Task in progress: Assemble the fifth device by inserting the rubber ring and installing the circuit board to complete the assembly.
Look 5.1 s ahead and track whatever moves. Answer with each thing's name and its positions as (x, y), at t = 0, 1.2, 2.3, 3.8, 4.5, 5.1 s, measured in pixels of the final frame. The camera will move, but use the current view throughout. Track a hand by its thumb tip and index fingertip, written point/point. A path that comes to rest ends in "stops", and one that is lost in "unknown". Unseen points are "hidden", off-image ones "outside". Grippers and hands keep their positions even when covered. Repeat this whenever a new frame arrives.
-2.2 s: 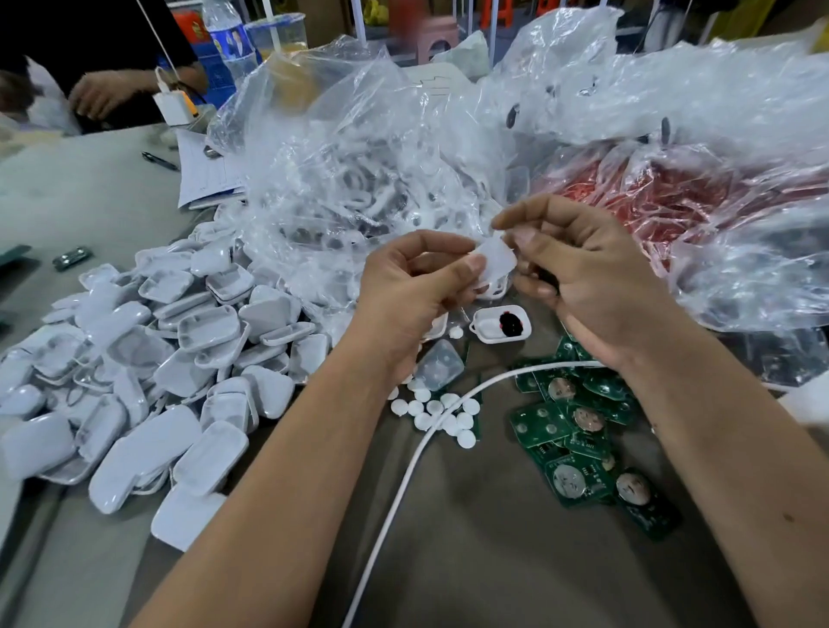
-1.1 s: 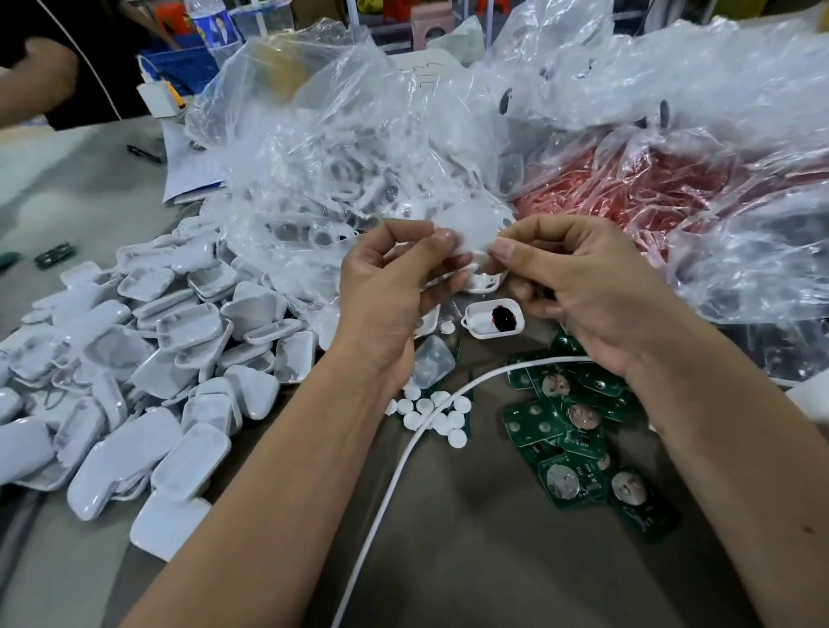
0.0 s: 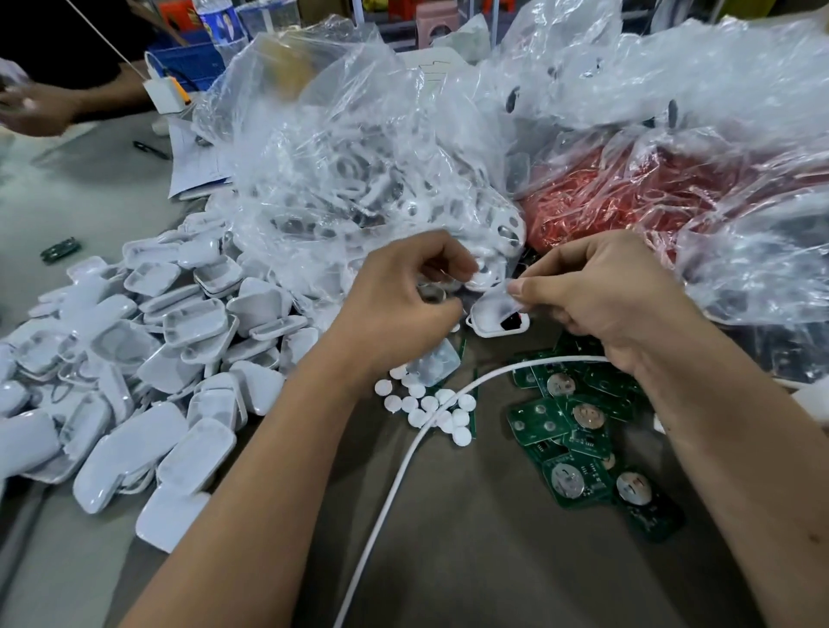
left hand: (448, 304)/(471, 283) (504, 342)/(492, 286) (505, 343)/(497, 312) (477, 344)/(486, 296) (477, 343)/(489, 298) (484, 346)/(481, 300)
right hand: (506, 291)/(521, 292) (505, 297)/(530, 293) (499, 318)/(503, 312) (492, 309)/(503, 304) (487, 322)/(502, 310) (506, 236)/(517, 269)

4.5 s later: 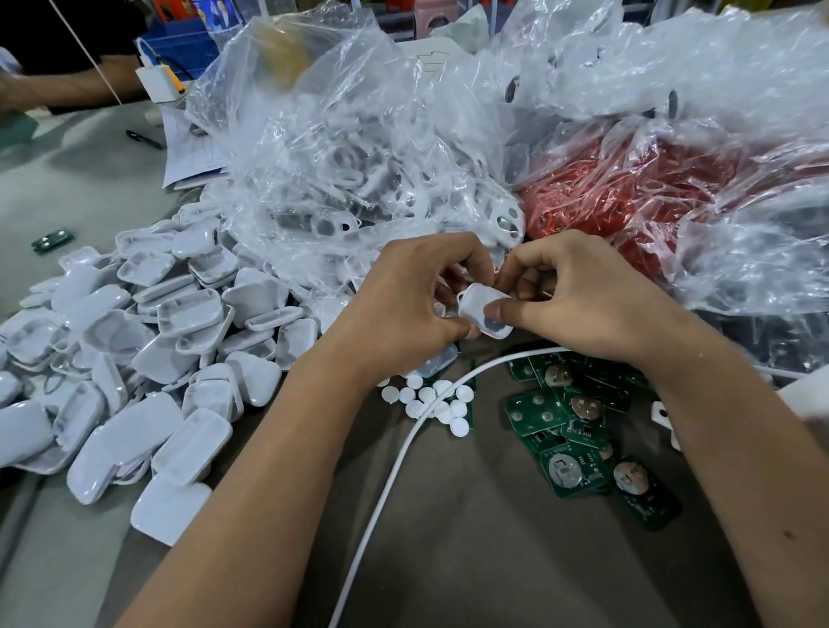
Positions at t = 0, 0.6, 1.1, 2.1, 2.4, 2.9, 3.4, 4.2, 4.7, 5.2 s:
white device front shell with black window: (484, 312) (487, 311) (498, 312) (488, 314) (487, 315) (489, 312) (487, 310) (499, 261) (486, 259) (486, 244)
green circuit board with coin battery: hidden hidden (525, 247) (496, 298) (492, 305) (497, 308) (494, 304) (500, 262) (487, 264) (486, 246)
left hand: (475, 334)/(487, 289) (482, 338)/(479, 291) (501, 340)/(486, 296) (496, 339)/(477, 281) (494, 337)/(476, 282) (491, 335)/(476, 288) (494, 337)/(478, 287) (474, 249)/(469, 246) (465, 256)/(478, 241) (463, 218)/(495, 231)
right hand: (485, 313)/(500, 302) (505, 226)/(515, 260) (520, 254)/(536, 231) (505, 289)/(506, 279) (500, 293)/(502, 286) (481, 301)/(501, 285) (476, 307)/(505, 290) (498, 253)/(516, 254) (486, 251)/(502, 222) (489, 245)/(494, 222)

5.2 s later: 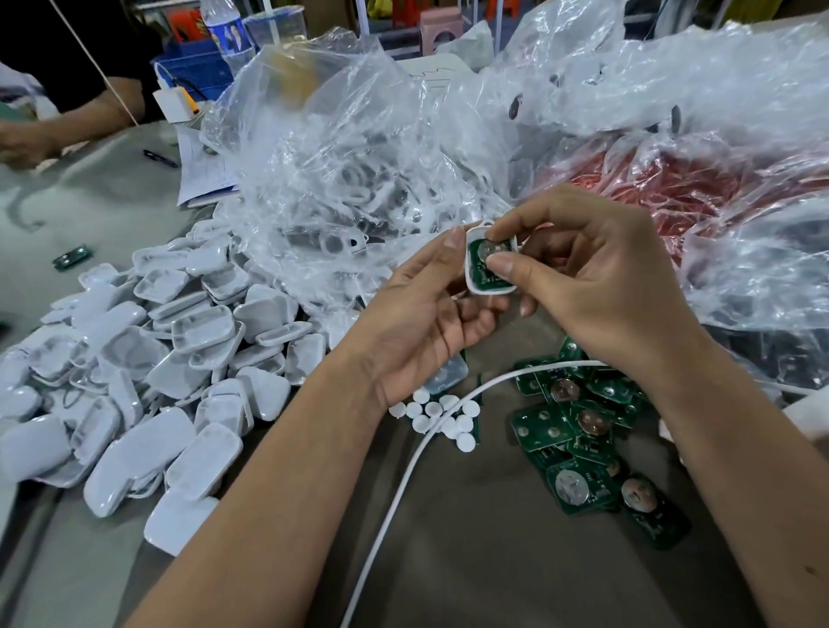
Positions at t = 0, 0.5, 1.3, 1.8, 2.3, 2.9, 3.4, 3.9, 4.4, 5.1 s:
white device front shell with black window: (490, 260) (494, 258) (486, 265) (489, 264) (490, 255) (492, 258) (490, 262) (481, 249) (431, 220) (390, 205)
green circuit board with coin battery: (490, 263) (494, 260) (486, 267) (489, 267) (490, 258) (492, 261) (490, 265) (481, 251) (432, 219) (390, 204)
translucent rubber insert: (447, 374) (447, 374) (447, 374) (447, 374) (447, 374) (447, 374) (447, 374) (447, 374) (447, 374) (430, 369)
left hand: (467, 236)/(498, 247) (467, 233)/(505, 227) (458, 238)/(503, 239) (462, 241)/(503, 230) (459, 232)/(514, 240) (463, 231)/(515, 243) (461, 235)/(514, 248) (446, 224)/(508, 236) (401, 204)/(454, 207) (359, 192)/(408, 186)
right hand: (493, 262)/(497, 239) (497, 259)/(499, 234) (489, 262)/(505, 249) (492, 262)/(505, 251) (492, 254)/(528, 233) (495, 254)/(506, 234) (491, 259)/(501, 241) (513, 229)/(502, 245) (509, 228)/(500, 261) (420, 378)/(429, 345)

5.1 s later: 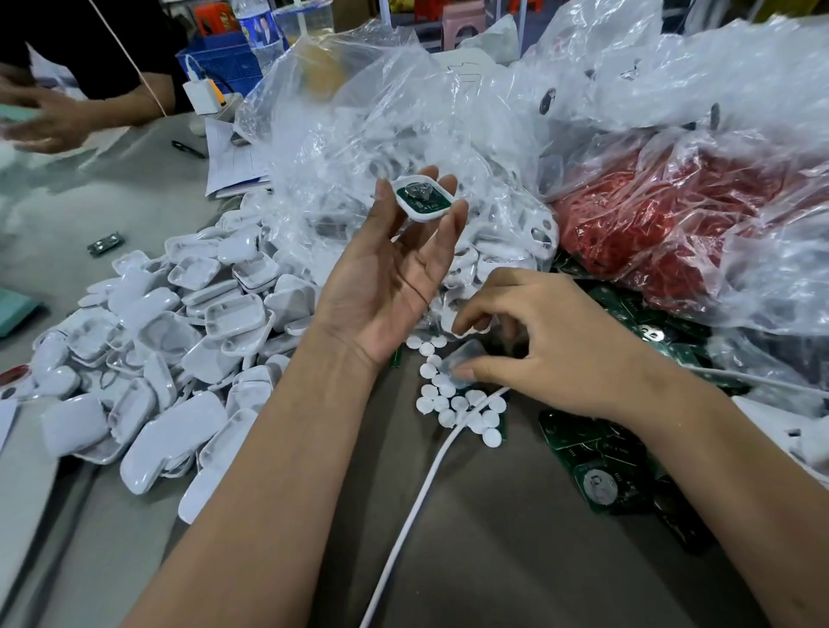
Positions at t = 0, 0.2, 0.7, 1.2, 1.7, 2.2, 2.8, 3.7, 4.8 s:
white device front shell with black window: (422, 198) (424, 199) (419, 194) (413, 191) (423, 208) (487, 249) (484, 239) (480, 215) (352, 158)
green circuit board with coin battery: (422, 197) (424, 198) (420, 191) (414, 190) (423, 209) (489, 248) (484, 242) (480, 216) (351, 155)
translucent rubber insert: (462, 361) (467, 362) (532, 300) stops
left hand: (394, 184)/(441, 180) (395, 185)/(442, 179) (395, 183)/(434, 172) (392, 182)/(428, 171) (401, 189)/(453, 182) (468, 223)/(505, 235) (462, 219)/(514, 214) (448, 201)/(497, 186) (313, 162)/(363, 142)
right hand: (448, 371)/(456, 339) (463, 361)/(478, 354) (506, 307)/(514, 288) (449, 362)/(443, 348) (432, 379)/(444, 383) (496, 270)/(508, 239) (506, 251)/(498, 239) (541, 220)/(525, 215) (465, 226)/(459, 222)

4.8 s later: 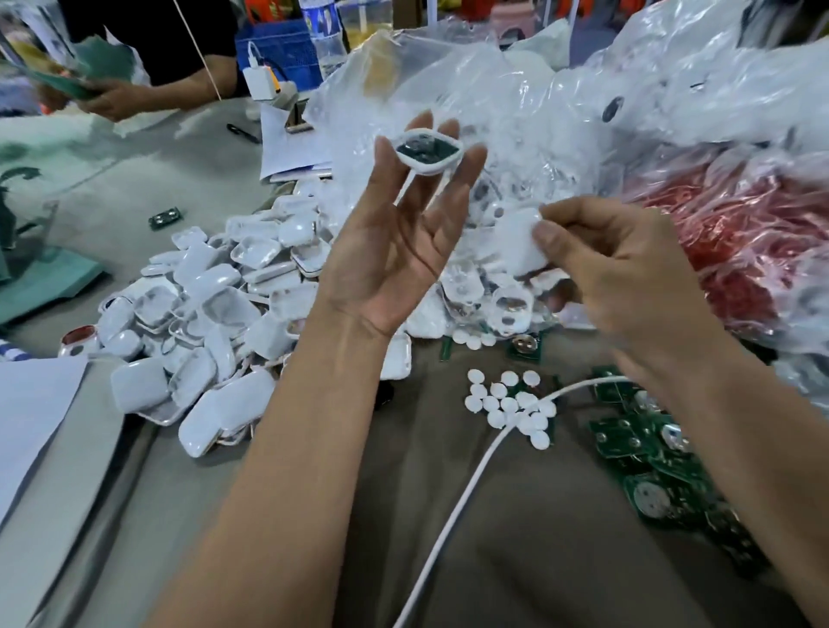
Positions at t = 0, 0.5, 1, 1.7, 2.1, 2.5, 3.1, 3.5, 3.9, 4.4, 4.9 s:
white device front shell with black window: (427, 151) (530, 216) (568, 234) (584, 235) (585, 246) (585, 250) (591, 253) (600, 258) stops
green circuit board with coin battery: (427, 149) (530, 216) (569, 235) (587, 234) (579, 248) hidden hidden hidden hidden hidden hidden
white plastic back cover: (521, 241) (613, 229) (621, 223) (635, 212) (600, 229) (589, 235) (592, 244) (601, 252) stops
left hand: (389, 153)/(441, 136) (500, 198)/(544, 189) (547, 223)/(577, 208) (579, 258)/(580, 210) (592, 271)/(590, 222) (585, 272)/(590, 220) (588, 275)/(594, 215) (582, 268)/(590, 234) (579, 263)/(579, 251) (576, 259)/(583, 258) (585, 262)/(583, 253)
right hand: (534, 227)/(530, 223) (634, 216)/(614, 202) (628, 220)/(617, 199) (664, 208)/(658, 196) (627, 221)/(623, 206) (611, 227)/(615, 211) (616, 243)/(601, 236) (604, 251)/(616, 239) (588, 253)/(609, 239) (588, 256)/(615, 243) (619, 234)/(619, 233)

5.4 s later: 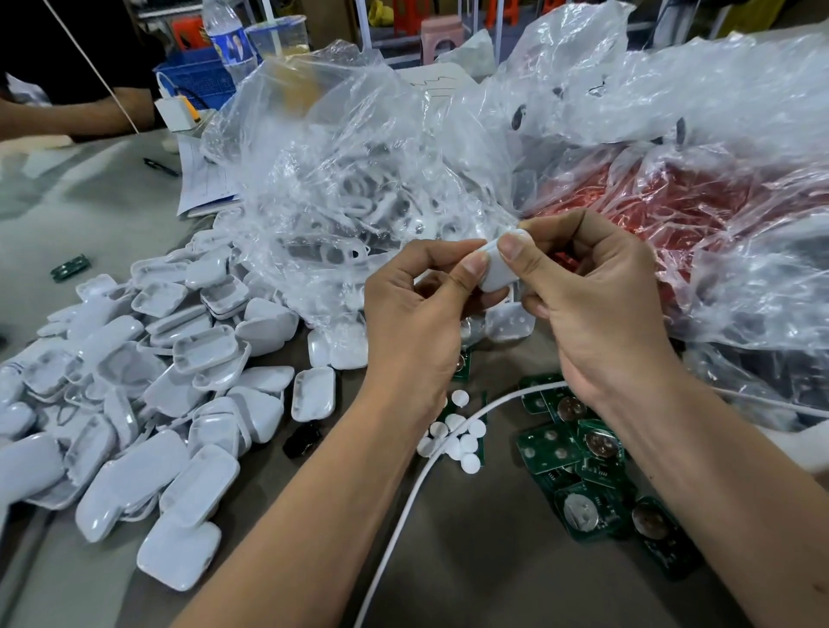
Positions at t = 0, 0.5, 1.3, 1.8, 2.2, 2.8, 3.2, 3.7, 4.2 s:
white device front shell with black window: (497, 264) (502, 252) (504, 244) (495, 263) (466, 256) (480, 270) (480, 264) (486, 273) (493, 269)
white plastic back cover: (496, 263) (501, 248) (502, 247) (495, 267) (466, 260) hidden hidden hidden hidden
left hand: (474, 262)/(476, 261) (480, 264)/(480, 260) (488, 265)/(483, 253) (478, 254)/(481, 248) (438, 235)/(459, 248) (449, 240)/(455, 266) (459, 254)/(471, 267) (464, 259)/(476, 276) (467, 266)/(476, 280)
right hand: (501, 236)/(527, 238) (496, 250)/(517, 225) (503, 243)/(518, 241) (506, 235)/(508, 236) (491, 253)/(480, 243) (499, 254)/(490, 272) (501, 249)/(481, 270) (500, 255)/(488, 274) (504, 250)/(491, 260)

